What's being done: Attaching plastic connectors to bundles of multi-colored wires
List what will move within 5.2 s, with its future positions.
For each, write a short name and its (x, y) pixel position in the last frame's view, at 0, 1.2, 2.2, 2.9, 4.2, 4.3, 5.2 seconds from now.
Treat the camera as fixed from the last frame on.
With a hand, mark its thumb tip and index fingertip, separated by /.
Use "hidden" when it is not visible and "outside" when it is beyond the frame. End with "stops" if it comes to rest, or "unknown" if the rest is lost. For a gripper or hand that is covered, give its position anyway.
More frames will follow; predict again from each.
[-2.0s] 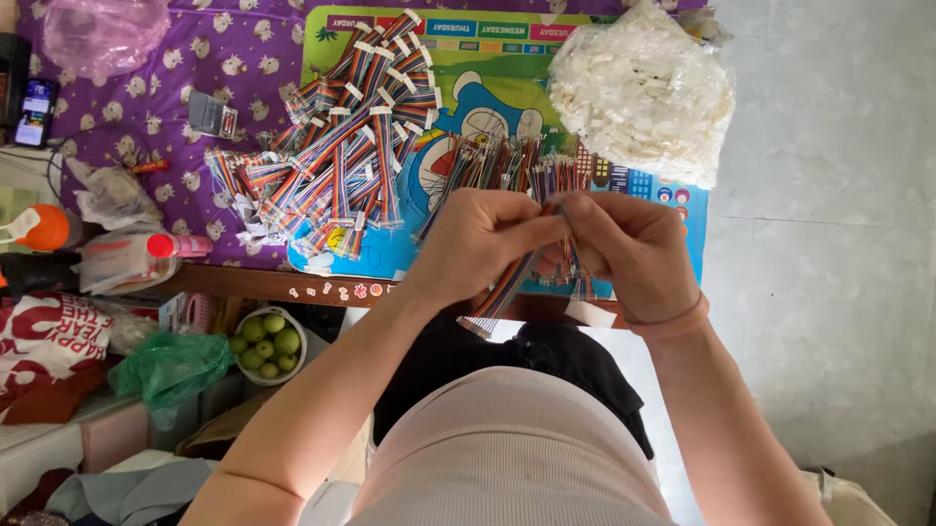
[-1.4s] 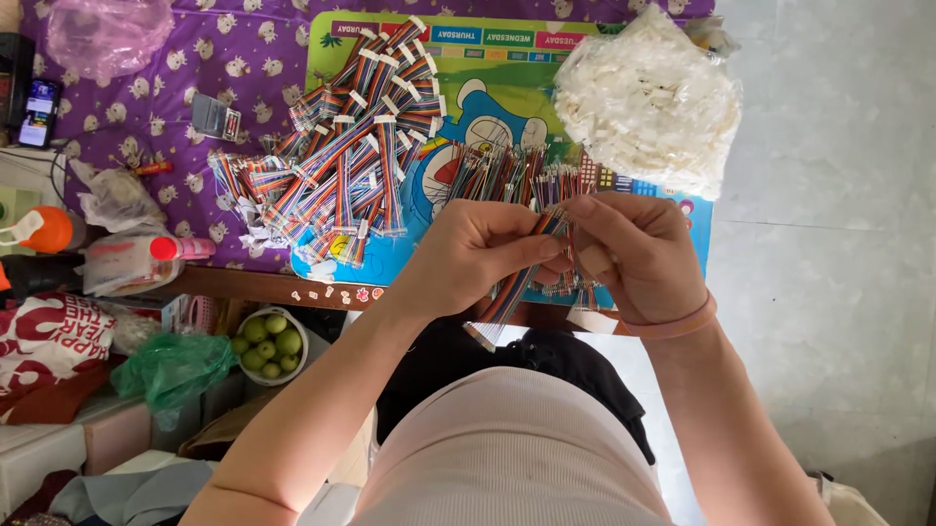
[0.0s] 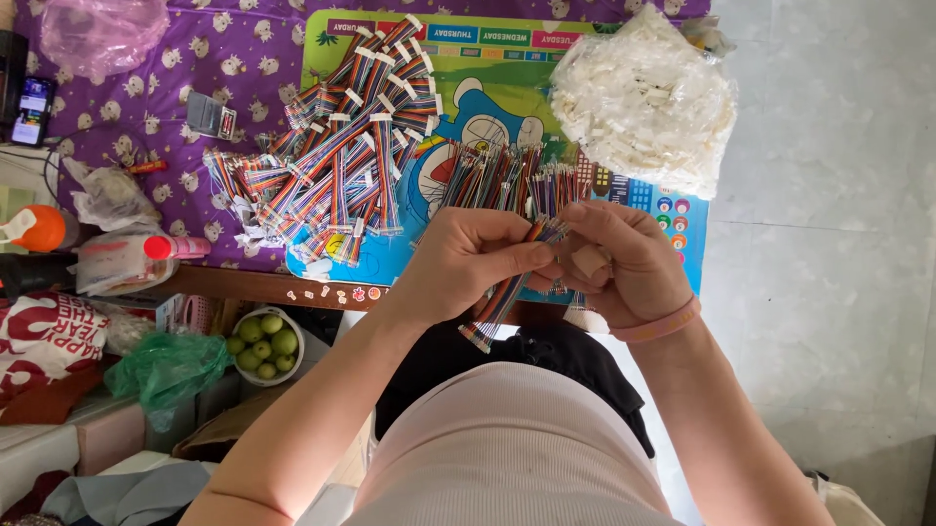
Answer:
multi-colored wire bundle: (512, 283) (497, 297) (493, 321) (480, 314) (482, 305) stops
small white plastic connector: hidden (565, 244) (569, 294) (568, 298) (568, 294) (563, 297) (560, 288)
left hand: (556, 256)/(556, 264) (537, 262)/(543, 264) (547, 316)/(546, 317) (545, 313)/(547, 313) (537, 303)/(530, 323) (538, 302)/(535, 320) (532, 263)/(523, 290)
right hand: (574, 212)/(560, 226) (575, 250)/(551, 222) (566, 298)/(557, 284) (574, 301)/(559, 280) (556, 295)/(552, 287) (554, 295)/(549, 289) (551, 292)/(547, 282)

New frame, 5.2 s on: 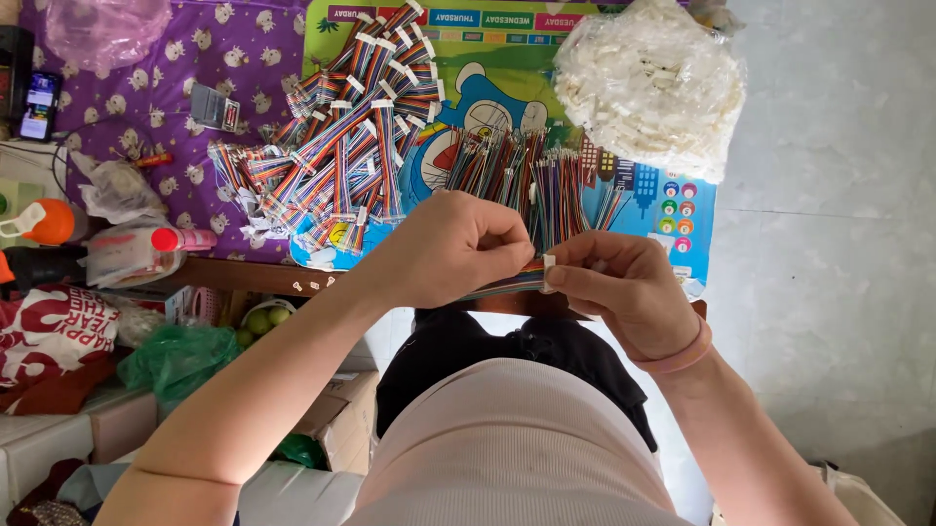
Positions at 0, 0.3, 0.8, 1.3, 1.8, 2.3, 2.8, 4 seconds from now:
multi-colored wire bundle: (471, 289) (477, 281) (469, 270) (354, 169) (360, 162) stops
multi-colored wire bundle: hidden hidden hidden hidden (572, 207) (571, 206) (518, 202) (517, 291)
small white plastic connector: (548, 270) (557, 265) (549, 254) (406, 124) stops
left hand: (527, 249)/(519, 277) (535, 254)/(520, 281) (530, 260)/(518, 277) (400, 144)/(391, 115) (538, 249)/(537, 263) (589, 259)/(584, 279) (517, 158)/(536, 165) (559, 265)/(556, 273)
right hand: (548, 280)/(545, 269) (556, 279)/(551, 265) (545, 265)/(546, 258) (610, 245)/(611, 249) (586, 242)/(580, 251) (557, 258)/(562, 283) (537, 285)/(550, 319) (570, 216)/(548, 232)

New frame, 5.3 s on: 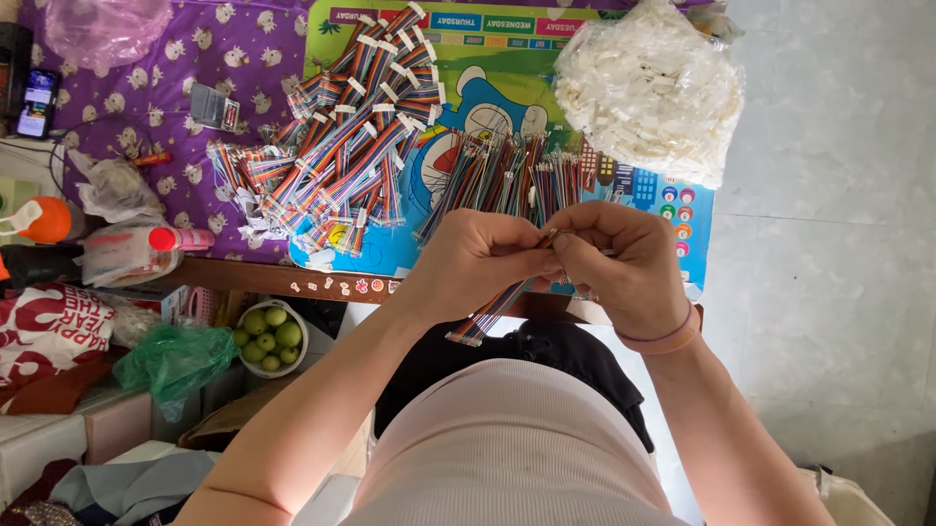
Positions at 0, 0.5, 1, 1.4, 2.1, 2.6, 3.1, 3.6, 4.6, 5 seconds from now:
multi-colored wire bundle: (509, 291) (519, 292) (505, 305) (487, 284) (495, 306) (462, 324) (467, 313) (471, 306) (469, 299) (468, 287)
small white plastic connector: hidden hidden hidden hidden (570, 268) (546, 297) (553, 295) (561, 298) (553, 291) (547, 279)
left hand: (560, 263)/(560, 270) (566, 264)/(564, 267) (551, 270)/(561, 262) (534, 243)/(537, 253) (545, 288)/(550, 291) (531, 317)/(528, 323) (534, 309)/(531, 312) (539, 307)/(538, 312) (532, 301)/(535, 308) (533, 292)/(528, 307)
right hand: (556, 242)/(545, 238) (575, 226)/(543, 224) (552, 233)/(523, 228) (580, 214)/(529, 206) (569, 267)/(546, 246) (562, 299)/(547, 284) (567, 298)/(549, 280) (569, 299)/(556, 280) (560, 297)/(552, 281) (543, 290)/(543, 276)

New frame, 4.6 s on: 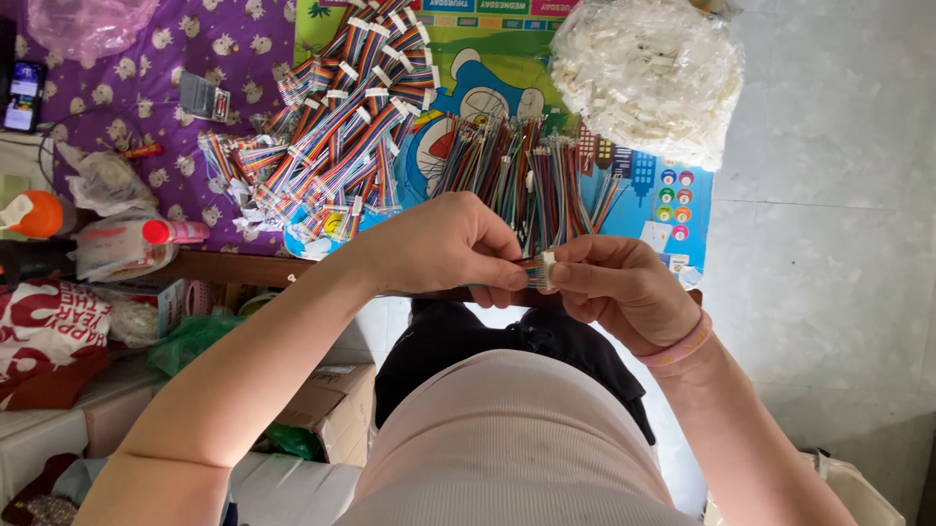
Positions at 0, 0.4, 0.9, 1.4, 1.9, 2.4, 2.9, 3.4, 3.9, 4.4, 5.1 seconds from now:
multi-colored wire bundle: (462, 282) (461, 271) (467, 272) (472, 263) (446, 260) (336, 162) stops
multi-colored wire bundle: hidden hidden hidden hidden hidden hidden (584, 161) (566, 166) (540, 162) (525, 221) (510, 281)
small white plastic connector: (547, 270) (540, 260) (547, 261) (552, 249) (521, 243) (383, 129) stops
left hand: (527, 284)/(529, 292) (527, 276)/(523, 291) (524, 269)/(507, 301) (523, 259)/(507, 273) (501, 257)/(500, 265) (490, 202)/(494, 187) (570, 203)/(581, 211) (581, 233)/(578, 245) (571, 217)/(569, 233) (537, 146)/(555, 151) (562, 238)/(562, 242)
right hand: (556, 281)/(547, 265) (538, 274)/(538, 261) (544, 272)/(541, 262) (546, 259)/(545, 249) (529, 248)/(522, 242) (546, 249)/(569, 247) (576, 237)/(576, 259) (549, 260)/(556, 286) (543, 256)/(560, 294) (558, 305)/(531, 303) (570, 195)/(559, 209)

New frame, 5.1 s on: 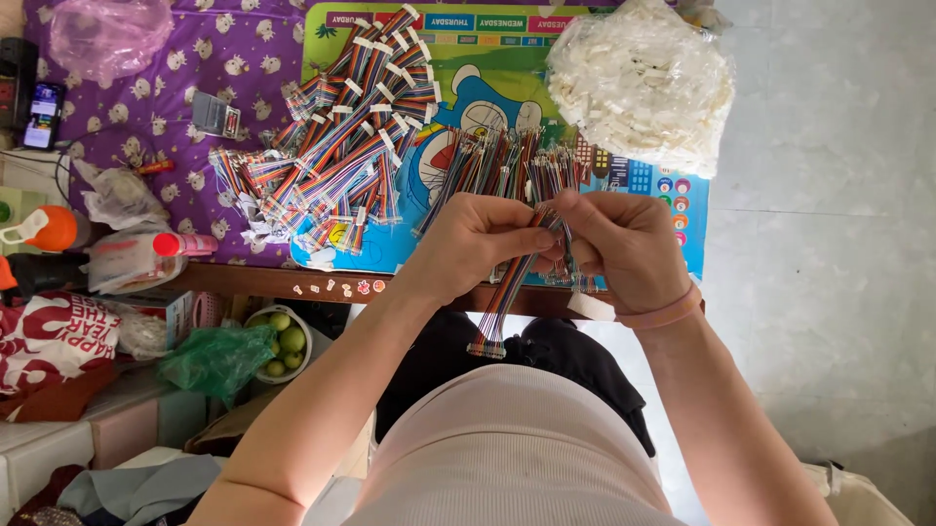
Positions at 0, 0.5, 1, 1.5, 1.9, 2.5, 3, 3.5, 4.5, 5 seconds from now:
multi-colored wire bundle: (509, 283) (508, 293) (506, 296) (501, 299) (498, 303) (487, 299) (480, 280) (468, 271) (501, 300) (473, 295)
small white plastic connector: hidden hidden hidden hidden hidden hidden hidden (548, 233) (557, 253) (560, 273)
left hand: (559, 240)/(558, 244) (549, 250)/(549, 254) (553, 260)/(551, 262) (554, 265)/(548, 268) (558, 265)/(556, 265) (549, 246)/(551, 271) (533, 246)/(537, 253) (518, 236)/(524, 247) (571, 295)/(571, 301) (542, 291)/(541, 296)
right hand: (566, 199)/(556, 214) (562, 206)/(554, 222) (550, 199)/(537, 212) (547, 213)/(540, 222) (563, 217)/(549, 223) (556, 209)/(538, 212) (548, 206)/(518, 220) (561, 233)/(538, 198) (562, 261)/(555, 259) (573, 279)/(559, 266)

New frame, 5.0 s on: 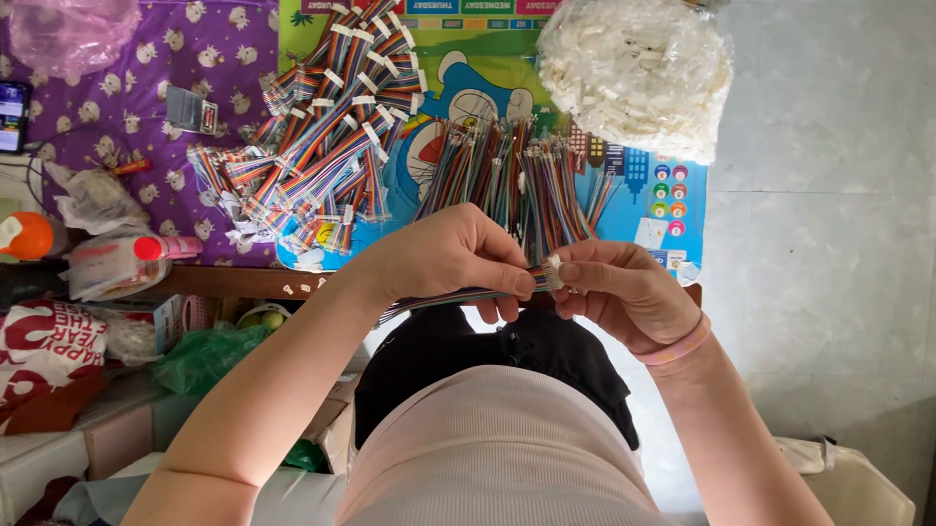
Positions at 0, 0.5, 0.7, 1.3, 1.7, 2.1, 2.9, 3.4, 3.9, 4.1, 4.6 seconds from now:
multi-colored wire bundle: (465, 295) (451, 293) (464, 294) (491, 286) (473, 283) (462, 262) (497, 248) (474, 257) (450, 242) (355, 171) (354, 185)
small white plastic connector: (554, 269) (543, 276) (554, 280) (586, 283) (567, 262) (544, 246) (582, 235) (554, 238) (539, 229) (407, 122) (399, 142)
left hand: (536, 291)/(536, 296) (525, 293)/(526, 295) (535, 296)/(537, 299) (560, 289)/(564, 298) (544, 273)/(542, 289) (521, 257)/(516, 284) (559, 239)/(539, 260) (538, 245)/(528, 258) (509, 240)/(505, 242) (398, 143)/(392, 147) (535, 250)/(541, 263)
right hand: (568, 274)/(554, 261) (558, 275)/(541, 265) (569, 277)/(552, 267) (590, 283)/(578, 272) (566, 268)/(561, 256) (541, 257)/(541, 248) (576, 247)/(576, 238) (556, 244)/(553, 241) (553, 228)/(542, 233) (549, 239)/(575, 243) (586, 238)/(581, 253)

